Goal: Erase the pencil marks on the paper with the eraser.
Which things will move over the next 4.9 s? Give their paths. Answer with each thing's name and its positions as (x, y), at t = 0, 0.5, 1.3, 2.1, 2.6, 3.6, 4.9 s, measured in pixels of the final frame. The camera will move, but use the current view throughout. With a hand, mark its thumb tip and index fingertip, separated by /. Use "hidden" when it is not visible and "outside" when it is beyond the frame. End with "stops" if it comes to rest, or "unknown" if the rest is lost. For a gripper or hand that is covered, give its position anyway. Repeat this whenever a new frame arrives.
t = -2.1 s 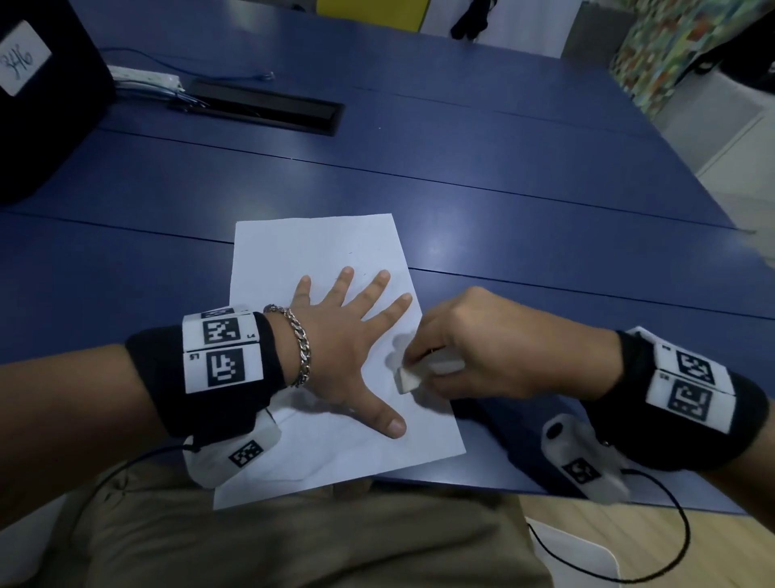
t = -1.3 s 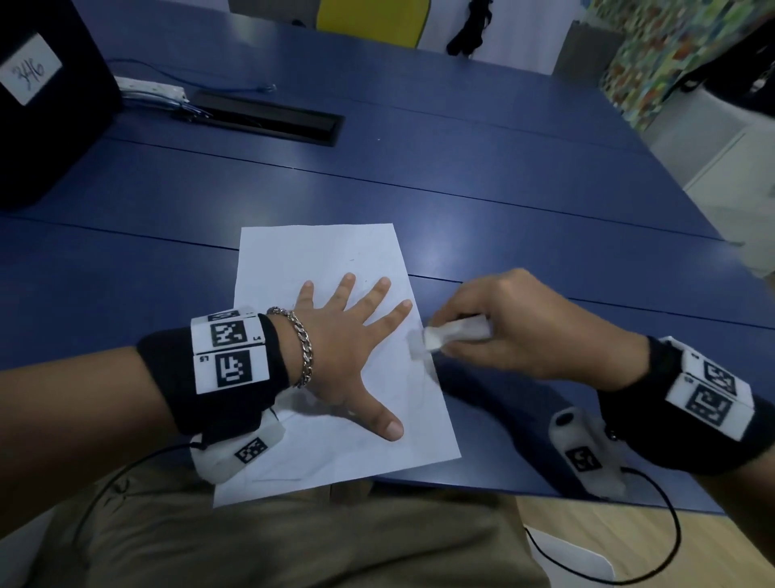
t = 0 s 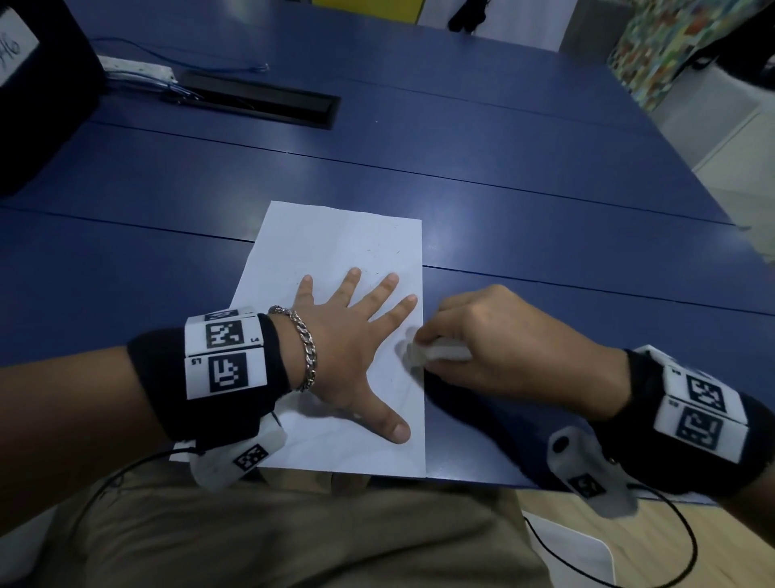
white sheet of paper: (326, 330) (326, 330) (327, 331) (352, 319) (343, 299) stops
white rectangular eraser: (438, 353) (435, 380) (443, 323) (482, 388) (490, 387) (428, 336) (422, 314)
left hand: (406, 438)/(412, 296) (406, 440)/(411, 297) (398, 444)/(405, 283) (287, 393)/(318, 283) (345, 365)/(343, 288) (381, 388)/(401, 275) (371, 393)/(407, 278)
right hand: (421, 350)/(428, 357) (426, 388)/(422, 387) (428, 331)/(430, 325) (478, 397)/(459, 363) (475, 398)/(458, 371) (423, 343)/(402, 332) (417, 330)/(401, 313)

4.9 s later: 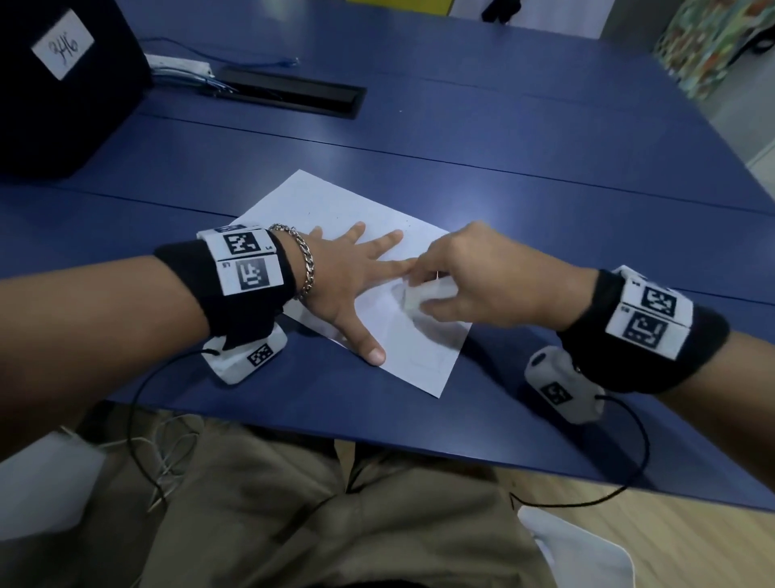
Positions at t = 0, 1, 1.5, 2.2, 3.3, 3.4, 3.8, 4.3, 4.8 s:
white sheet of paper: (357, 276) (416, 278) (414, 271) (414, 271) (401, 270) (383, 267) (375, 272) stops
white rectangular eraser: (431, 292) (481, 331) (392, 332) (395, 358) (442, 337) (476, 310) (474, 350) (469, 347) (451, 383)
left hand: (378, 366)/(420, 259) (365, 318)/(405, 227) (357, 380)/(401, 291) (359, 395)/(399, 289) (362, 392)/(396, 284) (370, 389)/(401, 280) (399, 379)/(434, 277) (409, 417)/(453, 300) (409, 419)/(452, 296)
right hand: (425, 307)/(411, 292) (466, 342)/(467, 327) (383, 345)/(366, 334) (385, 366)/(380, 361) (427, 353)/(418, 340) (466, 323)/(456, 304) (459, 365)/(450, 337) (450, 353)/(446, 346) (444, 391)/(438, 392)

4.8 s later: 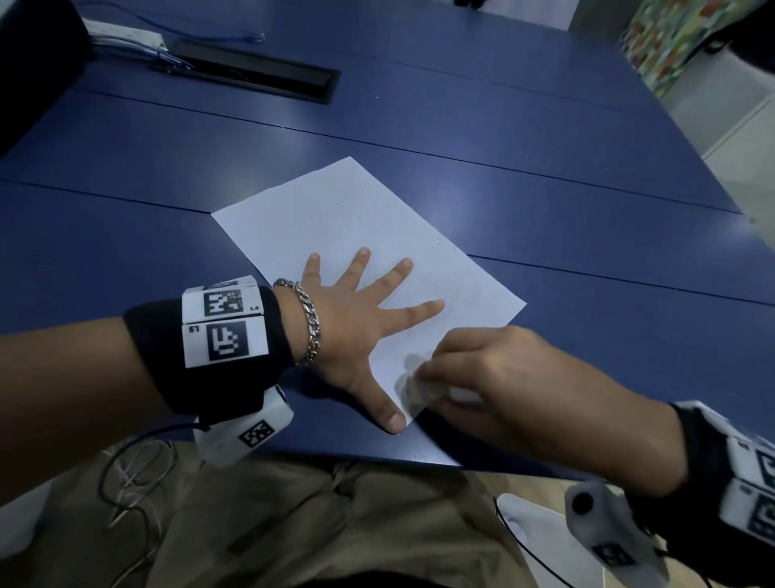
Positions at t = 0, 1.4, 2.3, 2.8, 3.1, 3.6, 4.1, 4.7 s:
white sheet of paper: (371, 276) (371, 276) (371, 276) (343, 274) (332, 308) stops
white rectangular eraser: (443, 392) (467, 378) (461, 392) (530, 337) (462, 329) (448, 323) (448, 336) (472, 317)
left hand: (400, 430)/(439, 298) (411, 430)/(462, 300) (407, 431)/(461, 305) (375, 384)/(423, 253) (390, 398)/(437, 280) (388, 400)/(435, 279) (388, 401)/(435, 281) (384, 403)/(429, 261)
right hand: (438, 402)/(430, 401) (460, 384)/(454, 380) (453, 406)/(454, 406) (512, 343)/(506, 326) (448, 334)/(450, 326) (441, 337)/(433, 329) (442, 347)/(443, 345) (455, 327)/(454, 320)

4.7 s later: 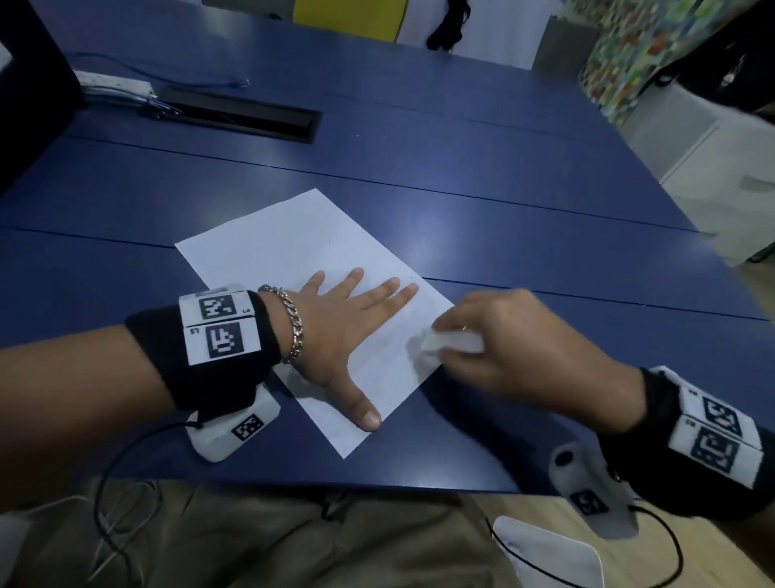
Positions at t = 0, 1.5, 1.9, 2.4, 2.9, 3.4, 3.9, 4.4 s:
white rectangular eraser: (453, 342) (416, 375) (427, 348) (413, 383) (450, 343) (449, 362) (441, 373) (422, 407)
left hand: (374, 429)/(411, 289) (370, 432)/(393, 297) (371, 432)/(394, 297) (372, 430)/(395, 297) (371, 431)/(395, 306) (369, 432)/(399, 303) (384, 457)/(417, 327) (385, 456)/(418, 327)
right hand: (437, 352)/(437, 345) (403, 378)/(412, 378) (416, 353)/(424, 349) (405, 390)/(403, 381) (436, 347)/(428, 334) (438, 373)/(432, 360) (428, 380)/(424, 367) (417, 419)/(425, 415)

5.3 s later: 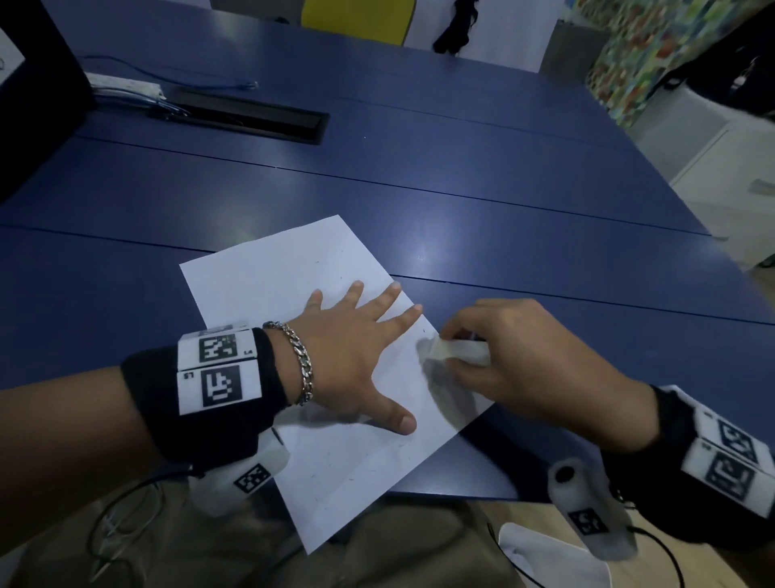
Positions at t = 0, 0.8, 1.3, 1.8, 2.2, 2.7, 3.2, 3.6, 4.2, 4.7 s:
white sheet of paper: (329, 361) (329, 364) (328, 348) (334, 325) (333, 324) (333, 324) (333, 324) (333, 324) (311, 338) (324, 335)
white rectangular eraser: (460, 352) (452, 341) (475, 332) (442, 349) (436, 337) (438, 380) (437, 345) (416, 380) (465, 319) (443, 356)
left hand: (415, 427)/(420, 302) (412, 443)/(414, 308) (377, 442)/(416, 311) (409, 425)/(410, 301) (407, 439)/(410, 299) (405, 441)/(408, 300) (407, 441)/(409, 300) (404, 443)/(411, 301) (402, 423)/(400, 272) (377, 432)/(413, 317)
right hand: (443, 362)/(446, 348) (439, 351)/(448, 347) (467, 338)/(464, 333) (428, 359)/(422, 346) (424, 348)/(426, 340) (436, 401)/(423, 386) (434, 360)/(424, 354) (424, 394)/(411, 390) (453, 328)/(444, 316) (432, 364)/(427, 348)

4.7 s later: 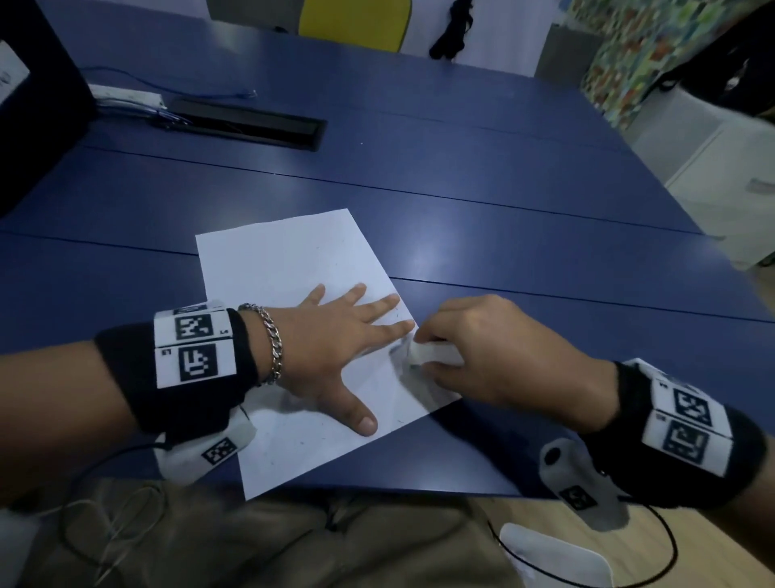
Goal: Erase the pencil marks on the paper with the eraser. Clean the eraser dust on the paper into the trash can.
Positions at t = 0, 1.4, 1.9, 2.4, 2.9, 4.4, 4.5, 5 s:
white sheet of paper: (312, 339) (312, 339) (312, 339) (312, 339) (312, 339) outside outside outside
white rectangular eraser: (436, 354) (416, 386) (544, 344) (547, 384) (555, 391) stops
left hand: (374, 430)/(409, 318) (368, 433)/(400, 308) (315, 257)/(344, 220) (328, 256)/(299, 268) (259, 204)/(259, 200) outside/(253, 492) outside/(304, 562) outside
right hand: (427, 363)/(422, 348) (410, 389)/(421, 392) (548, 351)/(528, 332) (528, 392)/(523, 381) (407, 471)/(388, 425) outside outside outside

